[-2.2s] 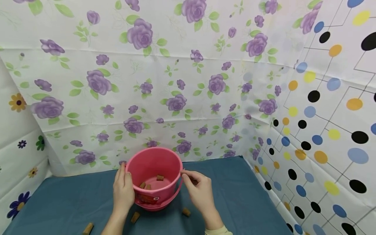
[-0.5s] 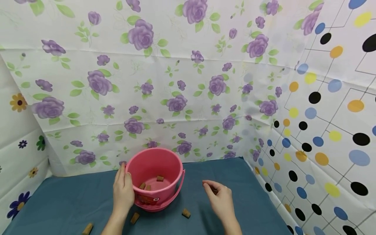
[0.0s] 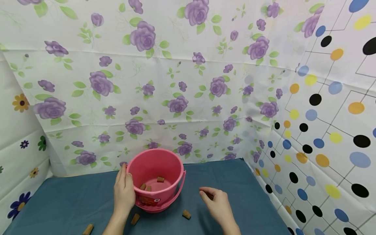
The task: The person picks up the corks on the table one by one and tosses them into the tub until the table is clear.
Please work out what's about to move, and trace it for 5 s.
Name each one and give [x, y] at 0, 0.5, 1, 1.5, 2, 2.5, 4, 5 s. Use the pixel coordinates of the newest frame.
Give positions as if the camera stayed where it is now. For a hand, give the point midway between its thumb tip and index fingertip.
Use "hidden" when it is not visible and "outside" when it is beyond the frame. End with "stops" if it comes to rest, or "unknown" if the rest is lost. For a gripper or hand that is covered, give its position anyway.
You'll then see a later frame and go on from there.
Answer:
brown cork: [187, 214] [187, 214] [187, 214] [185, 214] hidden hidden [191, 205] [193, 202]
right hand: [196, 188] [190, 197] [185, 203] [181, 208] [181, 211] [181, 214] [186, 203] [188, 200]

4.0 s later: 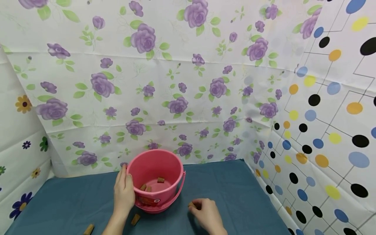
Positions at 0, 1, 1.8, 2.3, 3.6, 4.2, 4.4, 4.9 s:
brown cork: [191, 205] [193, 202] [194, 200] [194, 197] [190, 186] [190, 184] [190, 184] [188, 181]
right hand: [186, 203] [188, 201] [189, 198] [190, 195] [186, 184] [186, 182] [185, 182] [184, 178]

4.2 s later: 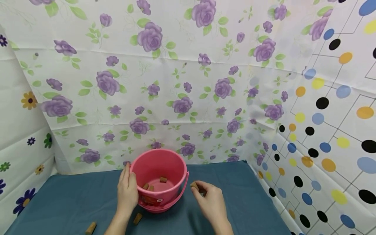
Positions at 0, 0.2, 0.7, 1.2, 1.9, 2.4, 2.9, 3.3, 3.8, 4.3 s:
brown cork: [194, 185] [194, 184] [192, 182] [183, 172] [155, 173] hidden hidden hidden hidden hidden
right hand: [189, 183] [188, 182] [188, 179] [178, 170] [152, 175] [158, 163] [171, 155] [178, 156] [181, 158] [182, 158]

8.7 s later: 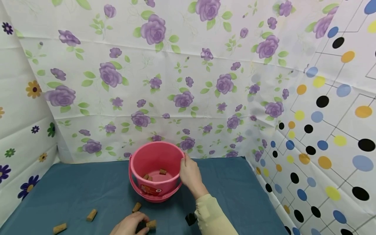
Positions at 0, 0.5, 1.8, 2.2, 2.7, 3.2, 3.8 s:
brown cork: [152, 222] [153, 213] [155, 169] [157, 166] [159, 165] hidden hidden

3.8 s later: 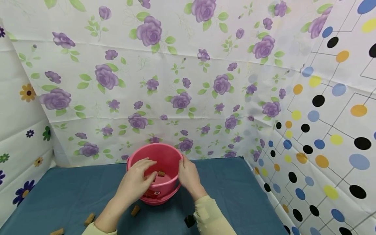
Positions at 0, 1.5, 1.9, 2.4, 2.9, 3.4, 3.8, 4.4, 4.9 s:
left hand: [157, 167] [132, 173] [123, 181] [129, 189] [135, 200] [136, 208] [135, 210] [134, 212] [134, 209]

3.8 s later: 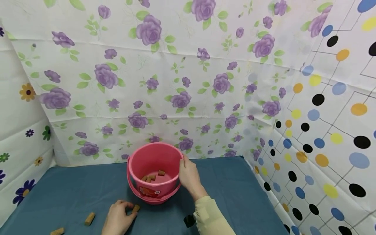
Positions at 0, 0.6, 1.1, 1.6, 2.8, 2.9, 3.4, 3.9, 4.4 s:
brown cork: [136, 209] [136, 210] [135, 207] [133, 204] [117, 190] [117, 190] [118, 186] [120, 184] [124, 178]
left hand: [135, 209] [135, 211] [134, 208] [131, 203] [117, 189] [117, 188] [117, 184] [120, 181] [122, 176]

